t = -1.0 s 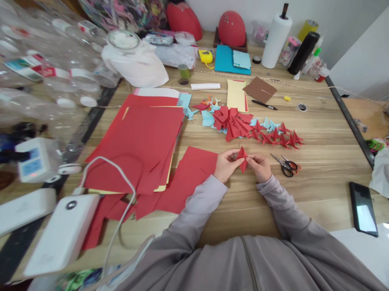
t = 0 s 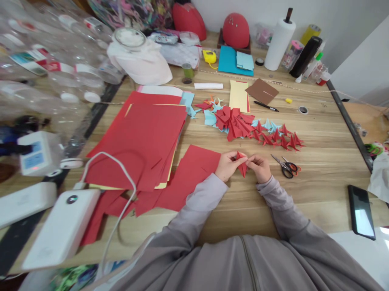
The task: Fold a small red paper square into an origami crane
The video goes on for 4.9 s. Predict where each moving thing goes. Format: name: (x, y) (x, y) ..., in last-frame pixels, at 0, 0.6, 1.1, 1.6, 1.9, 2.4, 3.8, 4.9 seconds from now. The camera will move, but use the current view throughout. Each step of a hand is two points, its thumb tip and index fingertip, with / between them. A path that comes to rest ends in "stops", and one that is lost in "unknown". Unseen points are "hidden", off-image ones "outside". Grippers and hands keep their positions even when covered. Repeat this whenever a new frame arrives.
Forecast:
left hand: (249, 158)/(247, 158) (245, 154)/(245, 155) (243, 155)/(242, 152) (242, 157)/(242, 155) (242, 155)/(241, 153) (245, 155)/(242, 155) (242, 151)/(240, 156) (247, 156)/(243, 159)

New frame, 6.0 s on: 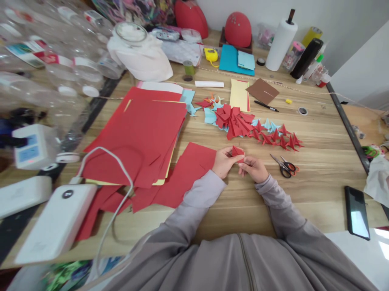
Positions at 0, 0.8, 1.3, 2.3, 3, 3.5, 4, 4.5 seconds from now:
partly folded red origami paper: (238, 153) (240, 157) (239, 156) (239, 157) (242, 159) stops
right hand: (238, 164)/(240, 168) (239, 162)/(241, 167) (238, 166)/(238, 164) (240, 162)/(241, 162) (245, 158)/(247, 158) (246, 159)/(249, 163) (246, 159)/(249, 157) (246, 158)/(247, 160)

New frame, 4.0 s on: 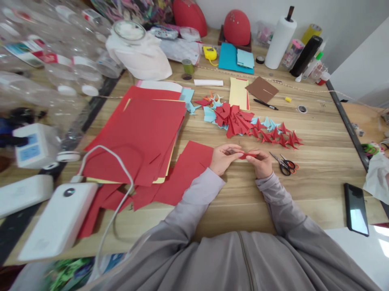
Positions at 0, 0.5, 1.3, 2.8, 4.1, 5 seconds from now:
right hand: (246, 157)/(249, 155) (246, 156)/(247, 158) (254, 148)/(250, 149) (247, 154)/(248, 155) (246, 156)/(246, 157) (252, 151)/(248, 154)

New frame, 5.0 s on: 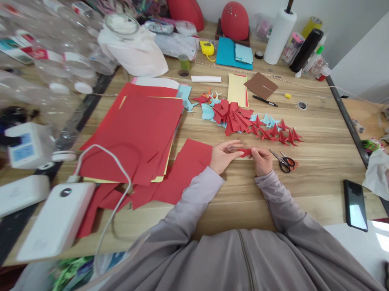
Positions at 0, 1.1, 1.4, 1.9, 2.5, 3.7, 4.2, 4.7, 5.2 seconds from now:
left hand: (245, 153)/(241, 143) (244, 152)/(244, 146) (245, 154)/(243, 139) (243, 152)/(242, 150) (241, 149)/(240, 147) (241, 148)/(240, 146) (244, 151)/(243, 146) (247, 158)/(245, 147) (241, 151)/(241, 151)
right hand: (251, 149)/(247, 152) (245, 152)/(248, 154) (246, 151)/(248, 149) (245, 153)/(246, 151) (248, 151)/(247, 148) (248, 152)/(245, 148) (251, 148)/(249, 151) (252, 146)/(251, 151) unknown

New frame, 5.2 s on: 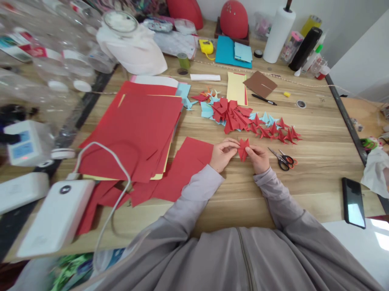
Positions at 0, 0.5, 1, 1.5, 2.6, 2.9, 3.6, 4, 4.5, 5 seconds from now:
partly folded red origami paper: (243, 150) (244, 149) (244, 150) (245, 150) (239, 156) (241, 156) (241, 158) (243, 154) (244, 153) (241, 151)
left hand: (240, 149)/(240, 149) (245, 151)/(239, 142) (244, 151)/(240, 144) (245, 152)/(242, 145) (241, 143)/(241, 145) (242, 145)/(242, 146) (242, 145)/(239, 152) (245, 156)/(240, 147) (243, 150)/(241, 142) (243, 149)/(242, 144)

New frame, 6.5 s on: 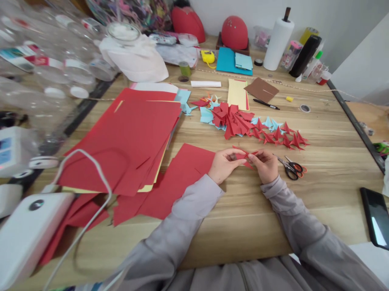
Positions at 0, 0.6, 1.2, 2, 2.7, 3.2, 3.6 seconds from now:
right hand: (248, 155)/(252, 158) (247, 155)/(251, 159) (247, 154)/(252, 158) (245, 158)/(251, 158) (248, 159)/(250, 151) stops

